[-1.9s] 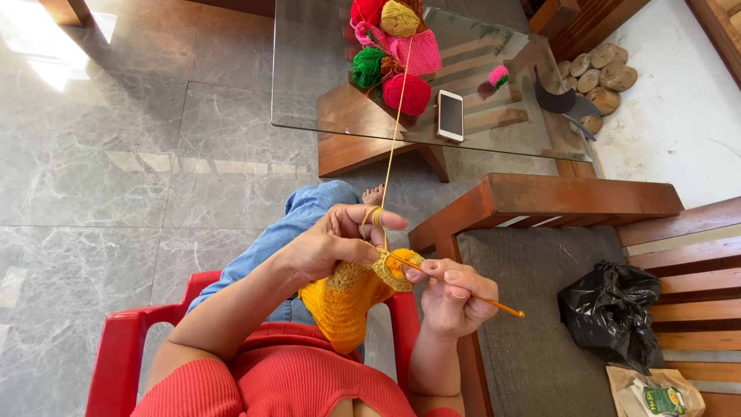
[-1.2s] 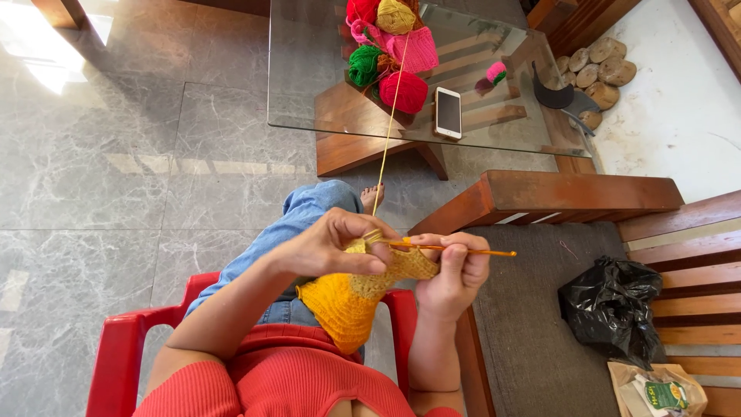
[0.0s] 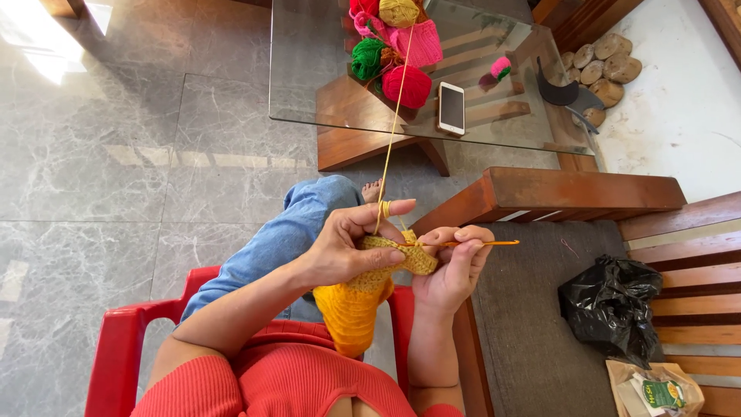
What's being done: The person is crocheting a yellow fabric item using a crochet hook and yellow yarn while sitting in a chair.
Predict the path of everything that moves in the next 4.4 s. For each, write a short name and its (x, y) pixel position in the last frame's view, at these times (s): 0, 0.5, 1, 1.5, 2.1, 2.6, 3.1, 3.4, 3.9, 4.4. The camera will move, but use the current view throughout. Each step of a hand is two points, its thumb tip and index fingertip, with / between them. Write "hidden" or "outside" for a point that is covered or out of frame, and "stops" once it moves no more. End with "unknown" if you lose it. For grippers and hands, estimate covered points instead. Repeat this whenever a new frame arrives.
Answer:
orange crochet hook: (461, 243) (462, 253) (447, 286) (435, 266) (425, 256) (425, 259) (438, 266) (446, 262) (455, 279) (439, 263)
left hand: (405, 261)/(412, 202) (394, 258)/(410, 212) (388, 237)/(403, 215) (391, 238)/(393, 198) (404, 252)/(400, 168) (402, 243)/(379, 162) (396, 255)/(374, 164) (394, 260)/(381, 166) (384, 254)/(399, 185) (398, 252)/(389, 181)
right hand: (481, 244)/(465, 240) (485, 255)/(466, 250) (424, 263)/(424, 256) (436, 271)/(428, 257) (431, 257)/(425, 251) (421, 257)/(417, 250) (418, 257)/(411, 242) (462, 269)/(447, 260) (458, 277)/(448, 271) (444, 262)/(435, 258)

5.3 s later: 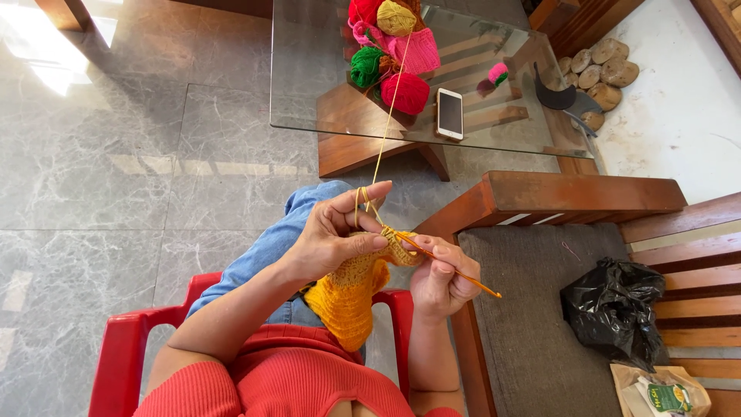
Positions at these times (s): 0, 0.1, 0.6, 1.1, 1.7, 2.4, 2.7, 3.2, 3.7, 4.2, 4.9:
orange crochet hook: (446, 265) (451, 265) (446, 273) (454, 270) (451, 283) (452, 246) (467, 256) (448, 289) (459, 243) (453, 248) (404, 264)
yellow crocheted fabric piece: (350, 292) (349, 292) (345, 296) (347, 296) (346, 297) (357, 295) (370, 299) (368, 296) (358, 295) (347, 296) (356, 291)
left hand: (387, 247)/(386, 184) (386, 250)/(393, 190) (369, 262)/(399, 219) (390, 262)/(401, 207) (369, 264)/(398, 227) (369, 252)/(371, 250) (364, 264)/(347, 270) (400, 272)/(393, 173) (400, 262)/(402, 185) (387, 257)/(392, 185) (391, 235)/(377, 165)
right hand: (446, 267)/(437, 254) (456, 267)/(444, 256) (460, 278)/(443, 268) (462, 272)/(449, 265) (461, 293)/(443, 279) (470, 243)/(452, 244) (487, 252)/(470, 251) (444, 275)/(438, 272) (482, 243)/(463, 238) (472, 245)/(458, 243) (391, 259)/(398, 252)

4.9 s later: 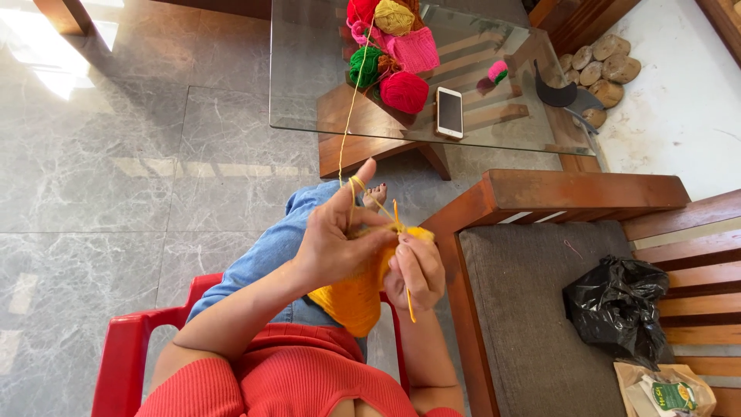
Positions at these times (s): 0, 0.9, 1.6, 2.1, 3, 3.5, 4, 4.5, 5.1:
orange crochet hook: (404, 262) (457, 258) (432, 261) (452, 267) (406, 251) (443, 271) (453, 276) (446, 254) (429, 267)
yellow crocheted fabric piece: (357, 290) (347, 295) (348, 292) (343, 295) (354, 291) (344, 293) (336, 295) (342, 295) (358, 292)
left hand: (391, 233)/(377, 163) (399, 256)/(399, 188) (393, 253)/(385, 169) (387, 248)/(402, 194) (396, 248)/(379, 175) (388, 245)/(381, 168) (383, 275)/(409, 205) (386, 262)/(405, 200) (398, 246)/(404, 188)
right hand: (391, 258)/(398, 250) (475, 263)/(459, 256) (418, 256)/(410, 241) (465, 273)/(450, 266) (394, 252)/(399, 244) (446, 272)/(436, 258) (461, 282)/(447, 272) (455, 254)/(437, 252) (418, 258)/(420, 247)

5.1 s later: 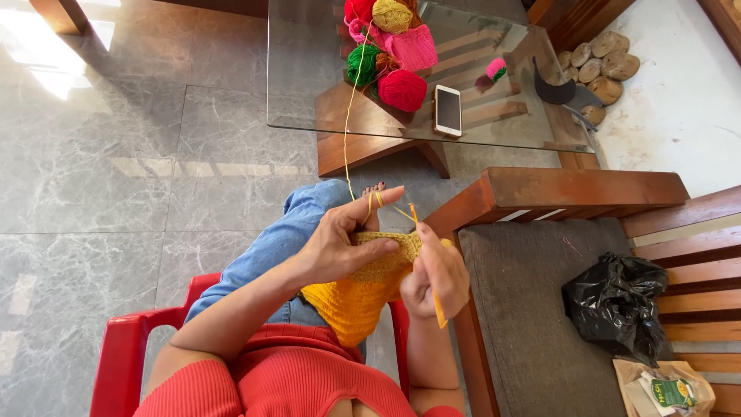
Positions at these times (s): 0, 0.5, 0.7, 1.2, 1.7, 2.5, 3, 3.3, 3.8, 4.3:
orange crochet hook: (427, 265) (450, 245) (452, 248) (455, 250) (408, 253) (443, 249) (441, 243) (412, 271) (438, 257) (450, 272)
yellow crocheted fabric piece: (357, 291) (346, 293) (342, 294) (342, 294) (348, 284) (343, 293) (351, 289) (351, 294) (340, 293) (340, 297)
left hand: (396, 245)/(402, 186) (397, 257)/(406, 198) (390, 258)/(401, 207) (387, 251)/(398, 216) (388, 235)/(385, 184) (395, 247)/(401, 208) (364, 275)/(376, 155) (401, 252)/(360, 151) (389, 256)/(360, 151) (385, 258)/(382, 173)
right hand: (417, 256)/(419, 245) (473, 245)/(456, 240) (475, 250)/(458, 244) (468, 253)/(455, 249) (399, 255)/(403, 243) (455, 252)/(441, 245) (457, 243)/(442, 242) (398, 265)/(403, 257) (452, 262)/(436, 252) (462, 278)/(449, 269)

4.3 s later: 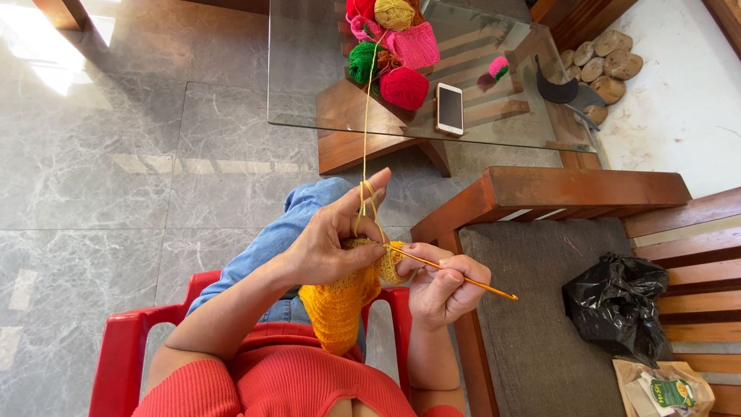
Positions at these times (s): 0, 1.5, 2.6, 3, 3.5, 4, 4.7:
orange crochet hook: (452, 272) (447, 269) (451, 272) (445, 274) (451, 277) (448, 263) (424, 270)
yellow crocheted fabric piece: (340, 297) (342, 288) (339, 294) (343, 295) (341, 291) (344, 296) (362, 289)
left hand: (386, 258)/(384, 172) (380, 247)/(383, 175) (382, 254)/(396, 202) (369, 255)/(394, 215) (385, 258)/(393, 208) (367, 257)/(395, 212) (395, 255)/(384, 171)
right hand: (463, 279)/(450, 269) (456, 273)/(442, 263) (465, 280)/(448, 271) (459, 283)/(442, 274) (454, 282)/(444, 271) (467, 268)/(449, 262) (421, 264)/(418, 265)

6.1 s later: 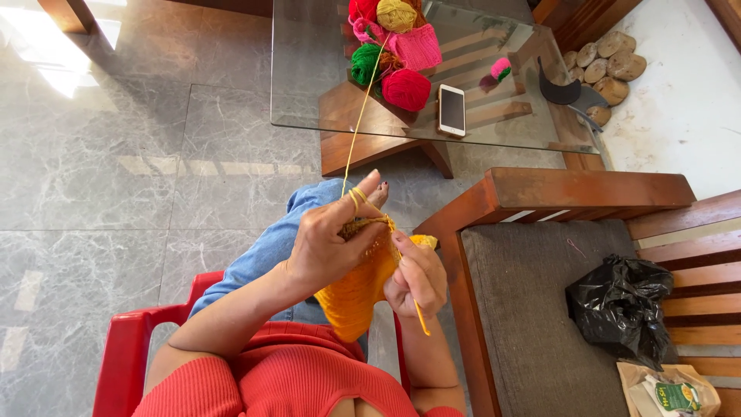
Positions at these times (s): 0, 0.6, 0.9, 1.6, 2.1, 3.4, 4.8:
orange crochet hook: (408, 276) (444, 279) (451, 256) (414, 254) (441, 275) (433, 259) (447, 276)
yellow crocheted fabric piece: (357, 286) (344, 294) (342, 294) (344, 285) (340, 294) (348, 294) (340, 292)
left hand: (380, 223)/(385, 212) (384, 247)/(384, 174) (388, 243)/(391, 183) (388, 241)/(376, 165) (382, 241)/(390, 195) (402, 252)/(377, 162) (377, 255)/(396, 197)
right hand: (391, 276)/(400, 263) (451, 286)/(443, 272) (466, 262)/(451, 257) (409, 257)/(407, 241) (444, 276)/(436, 266) (439, 264)/(433, 251) (455, 284)/(441, 270)

